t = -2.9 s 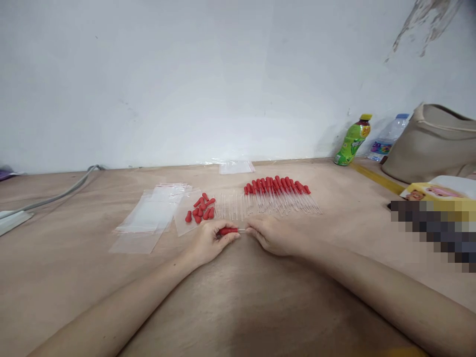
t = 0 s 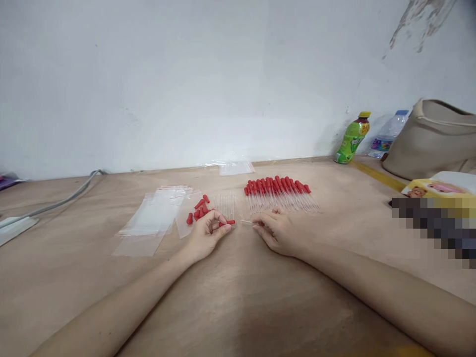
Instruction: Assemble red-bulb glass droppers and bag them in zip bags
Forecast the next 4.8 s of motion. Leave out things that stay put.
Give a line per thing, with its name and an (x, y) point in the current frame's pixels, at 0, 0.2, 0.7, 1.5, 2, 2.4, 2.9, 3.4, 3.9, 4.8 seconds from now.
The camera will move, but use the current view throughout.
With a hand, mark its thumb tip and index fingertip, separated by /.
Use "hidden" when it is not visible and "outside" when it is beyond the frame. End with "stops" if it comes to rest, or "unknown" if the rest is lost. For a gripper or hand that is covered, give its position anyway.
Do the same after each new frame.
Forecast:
red rubber bulb: (230, 222) (231, 224) (233, 230) (231, 231) (230, 233) (230, 234) (240, 206) (243, 191) stops
clear glass dropper tube: (250, 223) (246, 224) (245, 228) (248, 228) (246, 231) (245, 231) (253, 215) hidden hidden hidden
clear glass dropper tube: hidden hidden hidden hidden hidden hidden hidden hidden (239, 208) (251, 214)
left hand: (232, 225)/(225, 225) (233, 227)/(225, 227) (236, 233)/(238, 235) (235, 236)/(236, 231) (236, 237)/(237, 235) (237, 237)/(237, 235) (234, 231)/(232, 220) (234, 232)/(234, 227) (234, 232)/(234, 227) (212, 193)/(207, 200)
right hand: (258, 226)/(254, 226) (255, 228)/(251, 227) (253, 228)/(249, 232) (259, 227)/(256, 229) (255, 230)/(253, 234) (250, 230)/(254, 238) (258, 217)/(263, 226) (244, 197)/(248, 198) (239, 204)/(243, 206) (260, 219)/(260, 220)

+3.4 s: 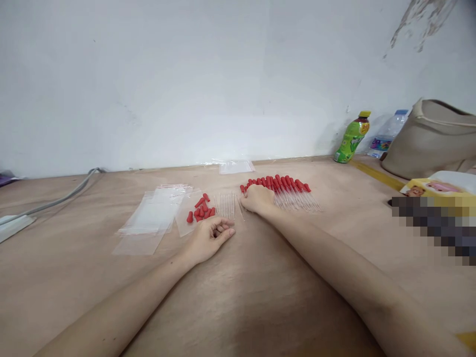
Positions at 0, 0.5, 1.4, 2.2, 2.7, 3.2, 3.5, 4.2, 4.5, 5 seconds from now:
red rubber bulb: (206, 197) (206, 197) (204, 196) (231, 222) (231, 228) (231, 231) stops
clear glass dropper tube: hidden (239, 207) (251, 212) (246, 222) (246, 228) stops
left hand: (234, 230)/(234, 225) (234, 230)/(234, 226) (212, 192)/(206, 199) (235, 226)/(227, 226) (236, 231)/(237, 232) (237, 235)/(238, 234) stops
right hand: (244, 196)/(247, 196) (238, 203)/(242, 205) (260, 218)/(260, 218) (255, 227)/(250, 225) (254, 229)/(248, 230) (256, 229)/(251, 230) (256, 229)/(250, 231) (254, 230)/(259, 240) (254, 228)/(253, 232) (255, 228)/(254, 234)

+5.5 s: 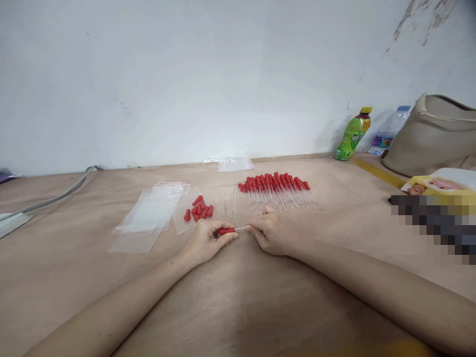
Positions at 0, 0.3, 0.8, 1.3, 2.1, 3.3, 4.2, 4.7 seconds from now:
red rubber bulb: (226, 230) (226, 229) (259, 181) hidden hidden hidden hidden hidden
clear glass dropper tube: (243, 228) (242, 228) (264, 197) hidden hidden hidden hidden hidden
red rubber bulb: hidden (209, 211) (209, 211) (209, 211) (209, 211) (233, 231) stops
clear glass dropper tube: hidden hidden hidden hidden (232, 205) (254, 217) (247, 229) (248, 231)
right hand: (248, 227)/(257, 238) (247, 228)/(252, 239) (266, 193)/(269, 201) (265, 187)/(270, 195) (232, 200)/(236, 203) (262, 218)/(262, 221) (256, 229)/(256, 233) (256, 229)/(254, 234)

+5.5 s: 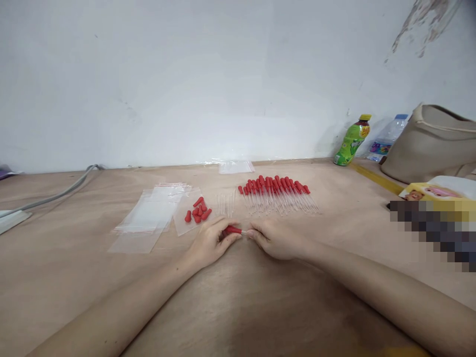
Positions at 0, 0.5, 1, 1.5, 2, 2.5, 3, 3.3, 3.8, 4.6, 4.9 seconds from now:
red rubber bulb: (233, 230) (244, 178) hidden hidden hidden hidden hidden hidden hidden hidden hidden
clear glass dropper tube: (247, 232) (251, 191) hidden hidden hidden hidden hidden hidden hidden hidden hidden
red rubber bulb: (199, 201) (199, 201) (199, 201) (199, 201) (198, 199) (192, 187) (231, 223) (231, 227) stops
clear glass dropper tube: hidden hidden hidden (235, 206) (245, 194) (253, 215) (247, 224) stops
left hand: (238, 233)/(240, 225) (235, 235)/(236, 236) (235, 236)/(236, 237) (237, 236)/(236, 231) (203, 197)/(198, 200) (203, 187)/(204, 186) (233, 231)/(226, 227) (236, 233)/(226, 232) (234, 231)/(230, 224) (237, 234)/(239, 230) (236, 233)/(238, 230)
right hand: (250, 232)/(254, 241) (249, 188)/(252, 197) (239, 193)/(246, 199) (240, 202)/(241, 205) (249, 200)/(250, 202) (261, 221)/(255, 220) (259, 227)/(259, 230) (259, 228)/(258, 230) (258, 232)/(258, 234) (256, 229)/(252, 231) (257, 227)/(254, 229)

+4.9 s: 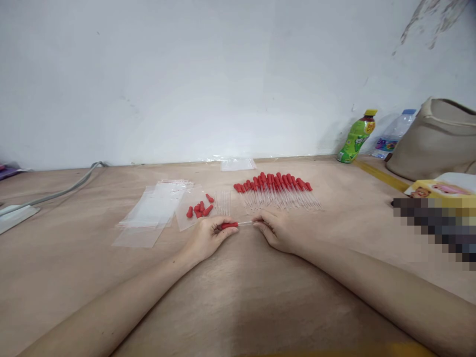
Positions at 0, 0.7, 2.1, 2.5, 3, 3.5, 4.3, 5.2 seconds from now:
red rubber bulb: (230, 225) (232, 230) (238, 187) stops
red rubber bulb: (210, 198) (210, 198) (210, 198) (210, 198) (212, 184) (232, 216) stops
clear glass dropper tube: hidden hidden hidden (226, 204) (244, 193) (247, 212) (245, 216) (247, 218)
left hand: (237, 229)/(239, 226) (240, 234)/(242, 231) (211, 204)/(208, 204) (213, 195)/(201, 206) (214, 192)/(213, 194) (234, 219)/(237, 222) (234, 219)/(236, 220) (236, 223)/(237, 220)
right hand: (258, 223)/(255, 226) (252, 228)/(258, 238) (233, 197)/(237, 197) (226, 200)/(229, 199) (248, 199)/(248, 201) (259, 215)/(255, 216) (257, 220)/(253, 219) (257, 219)/(252, 220)

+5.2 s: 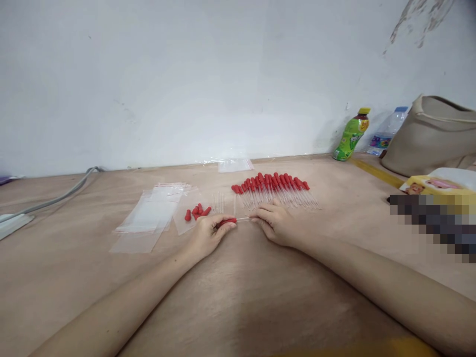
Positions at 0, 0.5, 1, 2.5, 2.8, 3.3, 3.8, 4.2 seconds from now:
red rubber bulb: hidden hidden hidden hidden (190, 209) (210, 201) (231, 218) (232, 222)
clear glass dropper tube: (235, 205) (235, 205) (235, 205) (234, 205) (235, 200) (254, 209) (246, 217) (245, 223)
left hand: (234, 225)/(236, 222) (236, 229)/(237, 226) (237, 231)/(239, 229) (217, 211)/(216, 210) (201, 205)/(193, 208) (211, 205)/(208, 207) (232, 220)/(235, 218) (236, 224)/(238, 222)
right hand: (256, 220)/(250, 221) (255, 222)/(251, 226) (251, 225)/(253, 231) (235, 205)/(238, 205) (239, 204)/(243, 203) (264, 214)/(265, 217) (257, 221)/(250, 220) (253, 225)/(247, 226)

